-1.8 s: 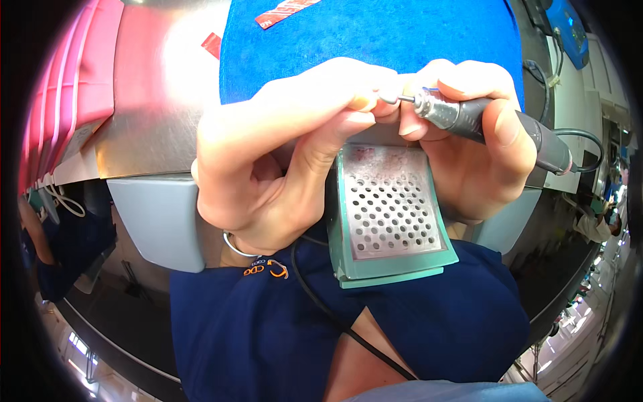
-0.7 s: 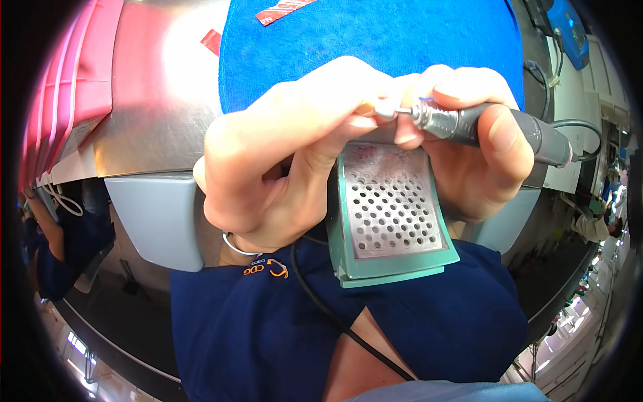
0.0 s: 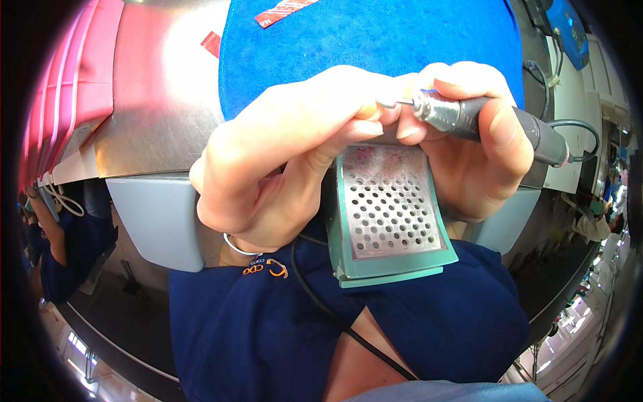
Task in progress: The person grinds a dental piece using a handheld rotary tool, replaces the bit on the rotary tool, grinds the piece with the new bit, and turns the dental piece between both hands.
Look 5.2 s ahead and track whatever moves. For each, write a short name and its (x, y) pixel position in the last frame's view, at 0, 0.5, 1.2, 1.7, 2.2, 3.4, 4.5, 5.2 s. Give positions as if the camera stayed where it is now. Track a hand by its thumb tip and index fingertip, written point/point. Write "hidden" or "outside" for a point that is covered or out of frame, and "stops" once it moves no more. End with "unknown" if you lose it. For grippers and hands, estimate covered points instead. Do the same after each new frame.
dark grey rotary handpiece: (490, 123) (486, 131) (500, 140) (498, 140) (493, 146) (492, 160) (458, 176) (439, 183)
small tooth-coloured dental piece: (367, 123) (359, 112) (393, 117) (397, 120) (383, 127) (380, 132) (330, 163) (301, 168)
grey-tipped grinding bit: (393, 102) (396, 117) (412, 111) (413, 111) (401, 118) (406, 128) (353, 151) (332, 169)
right hand: (518, 131)/(425, 82) (521, 139)/(435, 102) (525, 138)/(457, 95) (514, 139)/(443, 95) (513, 139)/(435, 94) (521, 157)/(443, 106) (468, 170)/(380, 125) (470, 175)/(375, 141)

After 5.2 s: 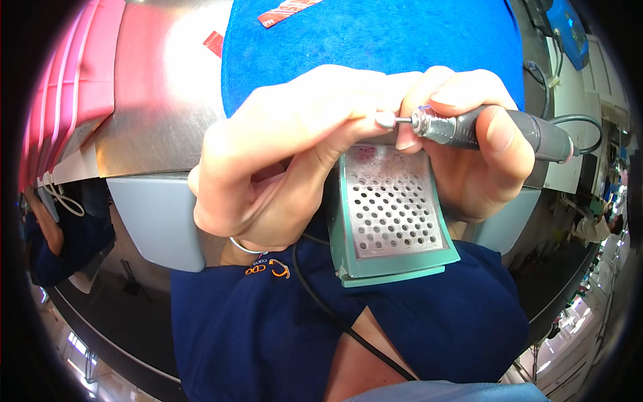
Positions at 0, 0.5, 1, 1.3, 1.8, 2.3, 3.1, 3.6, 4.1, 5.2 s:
dark grey rotary handpiece: (490, 131) (486, 124) (502, 124) (504, 125) (505, 133) (505, 121) (508, 127) (514, 126) (519, 125) (517, 116)
small tooth-coloured dental piece: (367, 113) (368, 109) (394, 107) (396, 110) (395, 113) (401, 100) (407, 112) (414, 110) (425, 110) (415, 96)
grey-tipped grinding bit: (392, 120) (389, 99) (413, 102) (416, 103) (417, 119) (424, 96) (423, 105) (432, 106) (442, 107) (435, 97)
left hand: (376, 136)/(344, 114) (356, 120)/(320, 92) (383, 116)/(361, 91) (386, 124)/(371, 100) (383, 124)/(368, 96) (384, 111)/(369, 79) (398, 120)/(384, 102) (411, 124)/(391, 104) (416, 121)/(395, 105) (405, 111)/(398, 84)
right hand: (512, 126)/(435, 92) (506, 119)/(424, 75) (517, 121)/(445, 82) (522, 123)/(456, 85) (526, 132)/(462, 98) (530, 124)/(454, 71) (522, 126)/(451, 84) (530, 127)/(456, 85) (539, 126)/(478, 87) (537, 114)/(476, 77)

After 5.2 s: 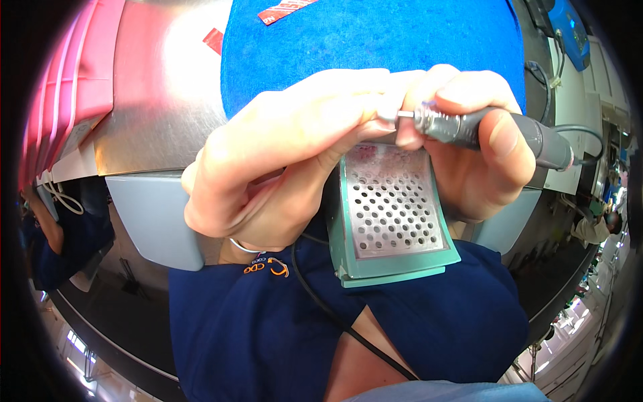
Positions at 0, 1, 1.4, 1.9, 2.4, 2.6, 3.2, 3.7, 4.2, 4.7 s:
dark grey rotary handpiece: (492, 133) (498, 145) (499, 140) (497, 141) (496, 149) (499, 141) (484, 113) (476, 102) (475, 109) (482, 112)
small tooth-coloured dental piece: (370, 115) (382, 124) (382, 119) (383, 126) (378, 130) (375, 121) (359, 93) (350, 86) (354, 90) (353, 92)
grey-tipped grinding bit: (394, 114) (403, 127) (411, 118) (405, 114) (397, 130) (407, 116) (382, 88) (373, 77) (375, 84) (388, 88)
left hand: (365, 128)/(340, 108) (356, 129)/(356, 128) (375, 138)/(379, 121) (371, 132)/(349, 113) (376, 142)/(359, 129) (375, 133)/(367, 115) (348, 109)/(320, 72) (339, 102)/(301, 68) (346, 105)/(315, 76) (350, 99)/(314, 71)
right hand: (520, 128)/(442, 88) (517, 140)/(452, 107) (524, 138)/(459, 103) (519, 140)/(436, 89) (506, 144)/(427, 104) (518, 140)/(438, 95) (501, 111)/(408, 63) (486, 100)/(400, 51) (492, 106)/(403, 61) (509, 109)/(422, 61)

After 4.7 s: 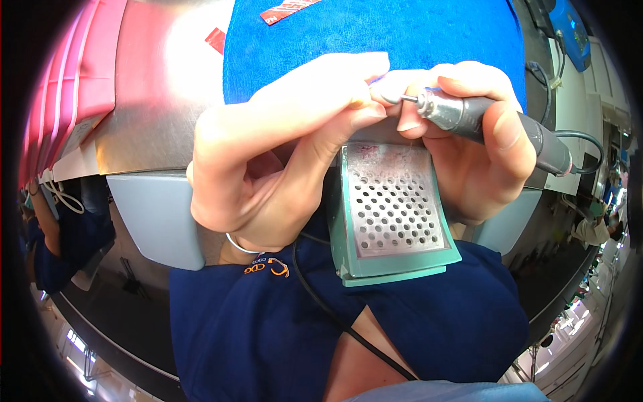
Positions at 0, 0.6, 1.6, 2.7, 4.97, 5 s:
dark grey rotary handpiece: (492, 124) (491, 125) (509, 152) (505, 157) (502, 145) (503, 147)
small tooth-coloured dental piece: (361, 100) (366, 107) (389, 130) (383, 137) (389, 125) (389, 126)
grey-tipped grinding bit: (397, 96) (390, 102) (416, 120) (407, 138) (410, 116) (408, 118)
left hand: (356, 107)/(322, 79) (364, 114)/(346, 95) (373, 134)/(342, 118) (375, 141)/(344, 131) (372, 137)/(354, 131) (372, 137)/(353, 130)
right hand: (519, 121)/(432, 69) (509, 124)/(430, 74) (523, 152)/(450, 97) (512, 152)/(439, 105) (523, 145)/(447, 103) (523, 144)/(446, 101)

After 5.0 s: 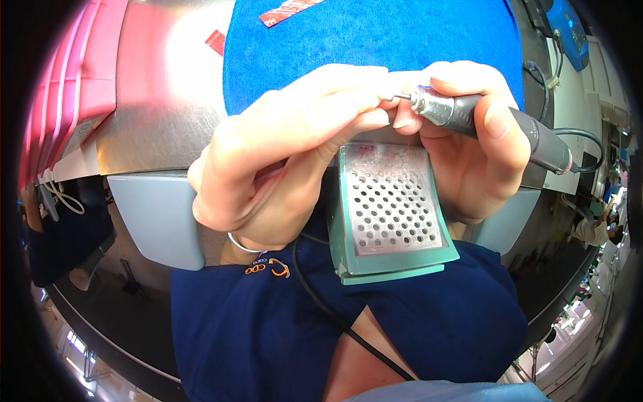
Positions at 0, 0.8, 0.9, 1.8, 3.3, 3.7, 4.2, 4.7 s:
dark grey rotary handpiece: (487, 121) (485, 129) (489, 125) (485, 124) (520, 133) (523, 110) hidden hidden
small tooth-coloured dental piece: (372, 103) (360, 112) (366, 108) (368, 110) (307, 61) (346, 67) stops
grey-tipped grinding bit: (391, 95) (384, 112) (393, 102) (388, 97) (419, 78) (411, 52) hidden hidden
left hand: (358, 116)/(333, 102) (367, 124)/(346, 112) (366, 124)/(345, 112) (373, 126)/(341, 114) (288, 87)/(295, 44) (336, 59)/(348, 24) (441, 106)/(494, 36) (494, 86)/(407, 76)
right hand: (508, 118)/(427, 78) (498, 124)/(419, 86) (503, 122)/(424, 82) (493, 118)/(419, 76) (498, 88)/(455, 68) (500, 52)/(444, 29) (504, 56)/(481, 51) unknown

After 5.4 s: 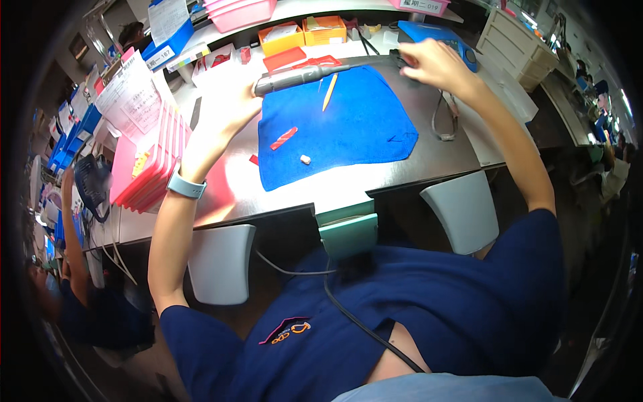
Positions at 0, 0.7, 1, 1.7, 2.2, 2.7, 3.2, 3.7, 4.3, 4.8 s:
dark grey rotary handpiece: (293, 78) (298, 108) (326, 101) (357, 52) (354, 70) (354, 76) (337, 113) (330, 122) stops
grey-tipped grinding bit: hidden hidden hidden (299, 93) (304, 106) stops
thin metal replacement bit: hidden hidden hidden hidden hidden hidden (281, 102) (289, 116) (285, 117) (288, 122)
left hand: (250, 94)/(249, 88) (263, 115)/(261, 115) (293, 111)/(293, 108) (300, 99)/(299, 89) (255, 86)/(256, 81) (244, 78)/(244, 73) (279, 106)/(281, 96) (275, 114)/(274, 106) (274, 116)/(271, 110) (280, 120)/(275, 113)
right hand: (403, 72)/(417, 61) (509, 104)/(503, 91) (443, 69)/(431, 52) (367, 81)/(345, 55) (351, 80)/(345, 61) (351, 84)/(359, 72) (332, 124)/(337, 108) (326, 133)/(331, 119) (328, 130)/(325, 117) (327, 137)/(332, 123)

